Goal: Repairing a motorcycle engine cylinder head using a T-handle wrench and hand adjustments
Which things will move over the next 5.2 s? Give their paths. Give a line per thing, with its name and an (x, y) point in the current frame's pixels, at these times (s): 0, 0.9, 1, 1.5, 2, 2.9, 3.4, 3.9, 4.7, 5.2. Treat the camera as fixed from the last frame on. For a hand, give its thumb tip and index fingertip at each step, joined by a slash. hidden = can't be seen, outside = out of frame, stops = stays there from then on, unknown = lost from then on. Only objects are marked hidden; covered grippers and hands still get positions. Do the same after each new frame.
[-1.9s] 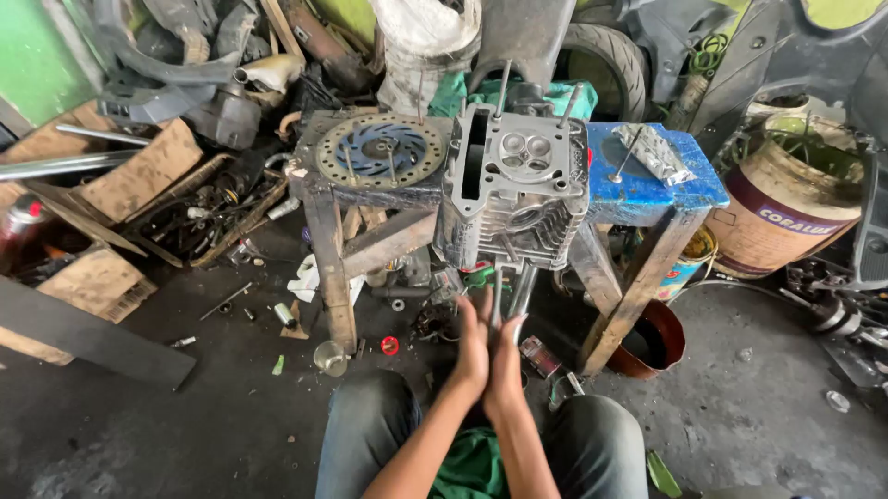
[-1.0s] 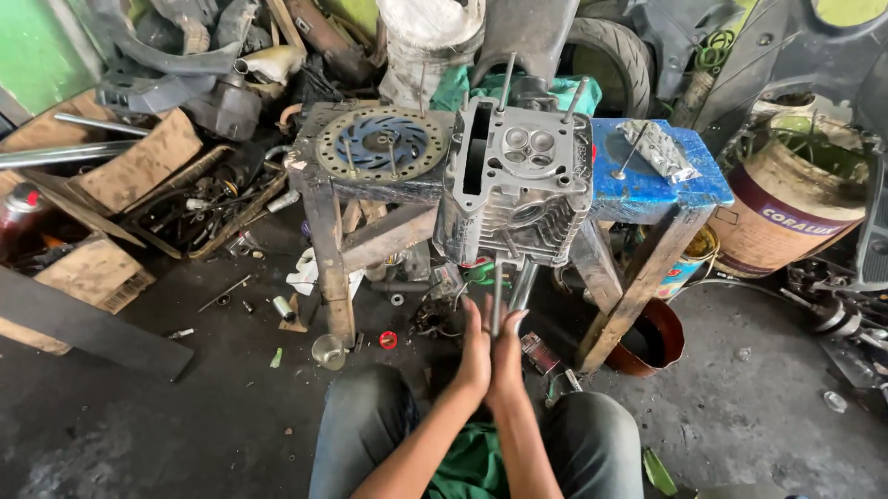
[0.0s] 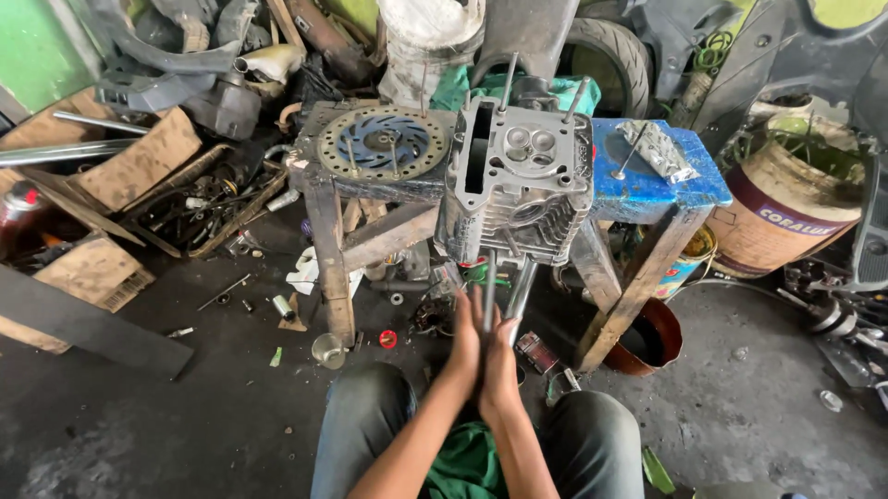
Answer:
left hand: (457, 292)/(467, 285) (453, 307)/(487, 294) (447, 302)/(485, 289) (459, 302)/(487, 295) (450, 295)/(476, 286) (441, 300)/(472, 283) (453, 302)/(490, 280) (436, 295)/(454, 274) (467, 301)/(482, 284) (458, 287)/(480, 286)
right hand: (515, 318)/(485, 300) (527, 322)/(499, 295) (517, 327)/(486, 307) (516, 308)/(488, 295) (507, 336)/(482, 320) (506, 315)/(479, 314) (494, 323)/(468, 307) (493, 322)/(459, 312) (497, 294)/(473, 302) (501, 304)/(485, 312)

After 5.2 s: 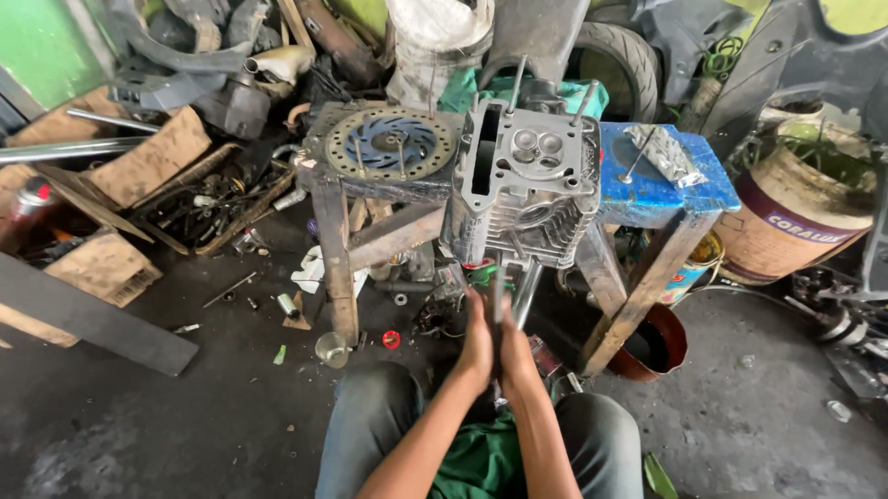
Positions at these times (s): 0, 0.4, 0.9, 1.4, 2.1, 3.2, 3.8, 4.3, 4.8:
left hand: (464, 283)/(485, 282) (452, 277)/(459, 272) (454, 305)/(490, 294) (470, 293)/(497, 283) (465, 292)/(484, 281) (469, 283)/(480, 280) (469, 297)/(474, 294) (464, 280)/(466, 282) (456, 291)/(463, 291)
right hand: (506, 301)/(489, 309) (497, 324)/(485, 323) (494, 315)/(487, 304) (512, 311)/(490, 304) (526, 295)/(498, 302) (530, 303)/(500, 300) (523, 301)/(493, 318) (523, 307)/(487, 302) (510, 308)/(491, 298)

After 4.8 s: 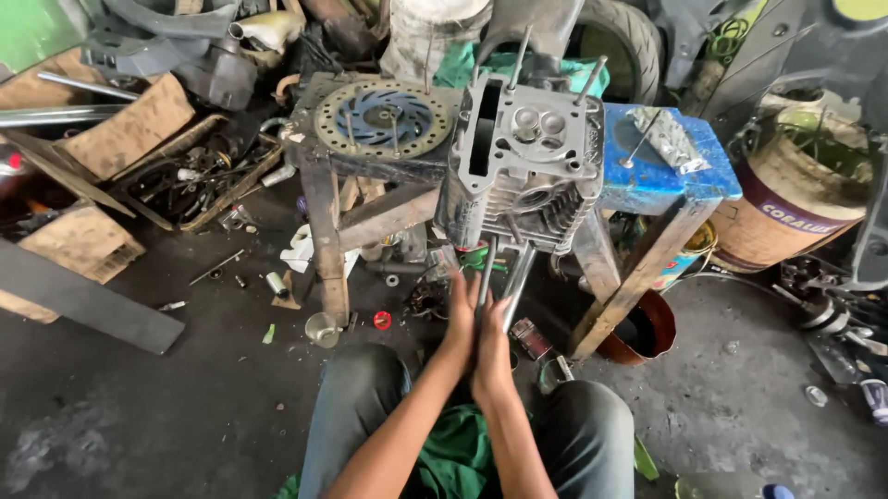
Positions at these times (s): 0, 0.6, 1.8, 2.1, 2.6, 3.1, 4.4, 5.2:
thin grey rod-like tool: (486, 279) (505, 284) (487, 278) (497, 283) (501, 283) (504, 283) (502, 287) (499, 279)
left hand: (451, 274)/(458, 273) (467, 278)/(492, 272) (460, 265)/(470, 257) (472, 287)/(481, 279) (467, 283)/(479, 280) (456, 281)/(473, 281) (473, 286)/(484, 276) (451, 285)/(472, 279)
right hand: (508, 293)/(487, 282) (508, 294)/(479, 285) (514, 292)/(499, 276) (518, 286)/(490, 280) (524, 292)/(493, 286) (521, 284)/(487, 285) (533, 294)/(508, 282) (524, 287)/(495, 283)

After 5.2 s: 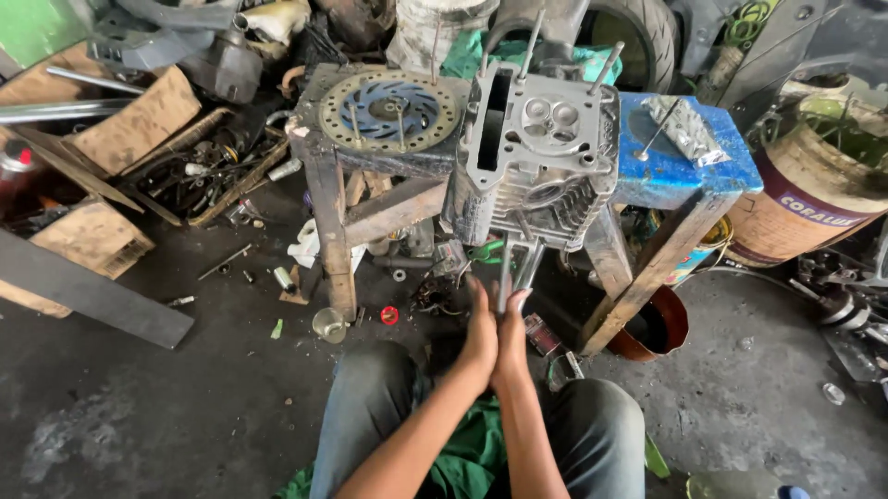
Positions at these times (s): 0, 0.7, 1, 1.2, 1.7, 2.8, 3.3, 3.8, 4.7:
left hand: (455, 286)/(476, 278) (462, 274)/(489, 268) (480, 276)/(502, 277) (471, 262)/(489, 268) (463, 267)/(484, 271) (452, 265)/(461, 269) (472, 271)/(481, 273) (476, 272)/(487, 277) (474, 270)/(493, 280)
right hand: (529, 287)/(500, 283) (502, 303)/(467, 288) (512, 300)/(471, 286) (510, 306)/(476, 280) (512, 301)/(475, 288) (502, 301)/(463, 294) (516, 290)/(490, 292) (516, 279)/(498, 285) (501, 293)/(488, 301)

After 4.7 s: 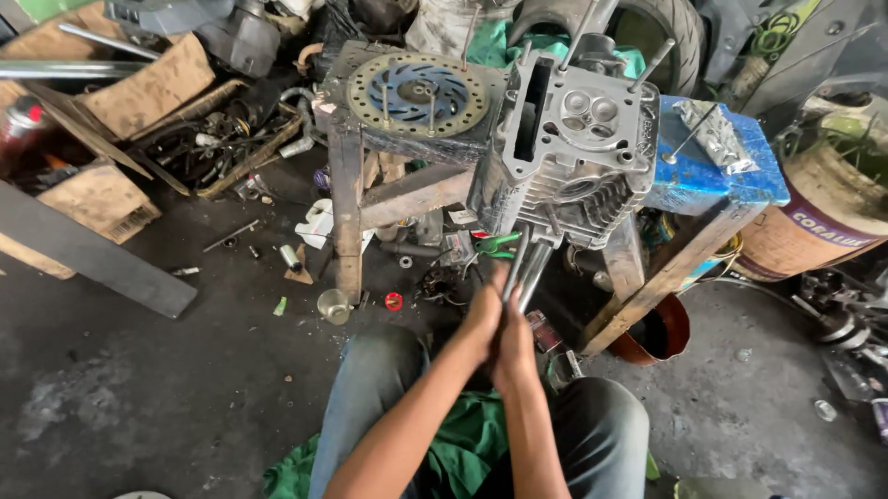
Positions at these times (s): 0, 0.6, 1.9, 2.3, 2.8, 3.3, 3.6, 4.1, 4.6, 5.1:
left hand: (491, 258)/(508, 270) (517, 269)/(509, 261) (499, 264)/(514, 274) (492, 257)/(515, 263) (496, 265)/(511, 260) (502, 267)/(524, 260) (510, 268)/(521, 272) (507, 268)/(531, 264) (487, 241)/(508, 240) (494, 247)/(503, 249)
right hand: (516, 283)/(500, 290) (510, 290)/(491, 296) (505, 282)/(485, 288) (516, 279)/(495, 285) (525, 267)/(501, 273) (535, 270)/(509, 274) (534, 270)/(508, 275) (534, 267)/(507, 271) (532, 287)/(491, 273) (529, 284)/(497, 276)

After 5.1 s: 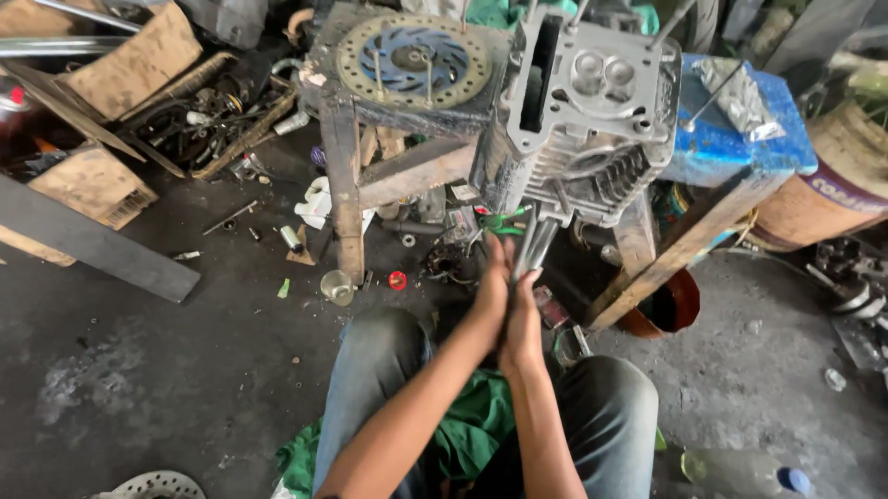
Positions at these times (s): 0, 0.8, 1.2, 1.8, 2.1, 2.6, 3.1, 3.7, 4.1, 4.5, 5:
left hand: (498, 230)/(508, 231) (493, 243)/(513, 237) (481, 231)/(507, 223) (499, 226)/(524, 221) (517, 252)/(528, 243) (498, 221)/(516, 218) (490, 239)/(508, 241) (478, 228)/(501, 224) (505, 246)/(529, 237) (502, 223)/(536, 216) (477, 216)/(496, 212)
right hand: (535, 268)/(501, 260) (543, 275)/(518, 268) (537, 269)/(509, 269) (541, 254)/(506, 246) (548, 244)/(511, 240) (539, 259)/(503, 260) (535, 261)/(503, 263) (553, 263)/(523, 258) (533, 267)/(496, 258) (522, 257)/(505, 260) (531, 273)/(514, 254)

